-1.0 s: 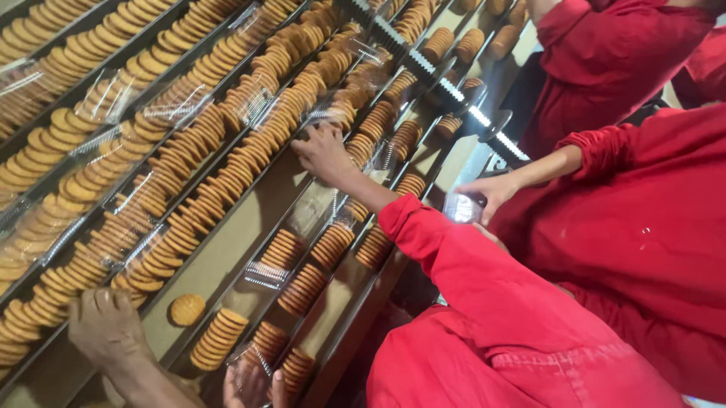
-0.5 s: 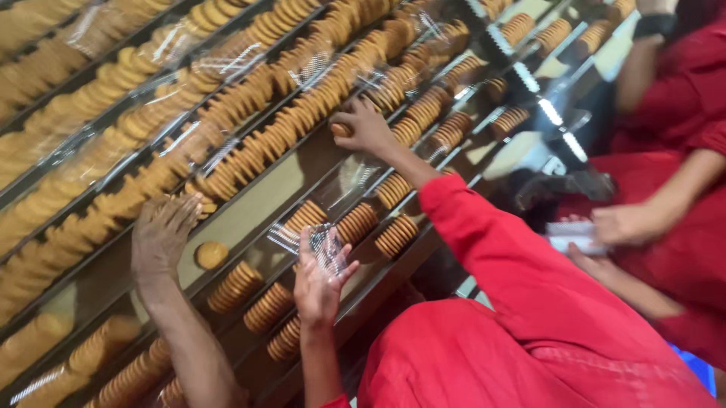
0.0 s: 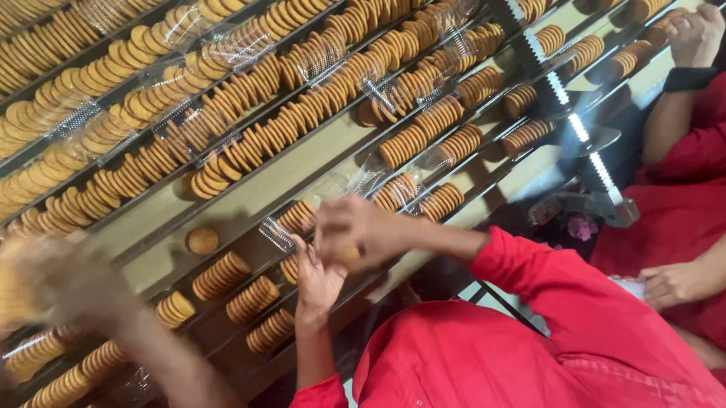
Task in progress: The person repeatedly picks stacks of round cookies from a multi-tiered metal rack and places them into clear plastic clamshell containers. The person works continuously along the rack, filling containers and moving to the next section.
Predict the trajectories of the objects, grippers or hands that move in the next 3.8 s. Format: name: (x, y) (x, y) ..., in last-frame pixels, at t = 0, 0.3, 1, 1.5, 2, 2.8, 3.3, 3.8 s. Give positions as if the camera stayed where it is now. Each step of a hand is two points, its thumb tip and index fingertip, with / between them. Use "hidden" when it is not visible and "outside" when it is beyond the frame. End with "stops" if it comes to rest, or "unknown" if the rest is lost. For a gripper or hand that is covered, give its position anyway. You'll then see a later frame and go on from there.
clear plastic tray: hidden hidden (477, 245) (462, 225) (341, 208) (326, 246) hidden hidden
stack of round cookies: hidden hidden (410, 39) (404, 42) (375, 78) (321, 149) hidden hidden
stack of round cookies: hidden hidden hidden hidden hidden (421, 78) (424, 71) (416, 50)
left hand: (302, 237)/(324, 214) (372, 209)/(355, 193) (482, 206)/(488, 220) (489, 236)/(467, 192) (307, 203)/(324, 176) (339, 243)/(306, 218) (233, 138)/(246, 109) (238, 89)/(254, 70)
right hand: (349, 263)/(321, 241) (310, 167)/(309, 140) (374, 77)/(380, 43) (391, 53)/(396, 18) (360, 105)/(358, 53) (319, 142)/(330, 103) (407, 86)/(421, 53) (402, 72)/(402, 31)

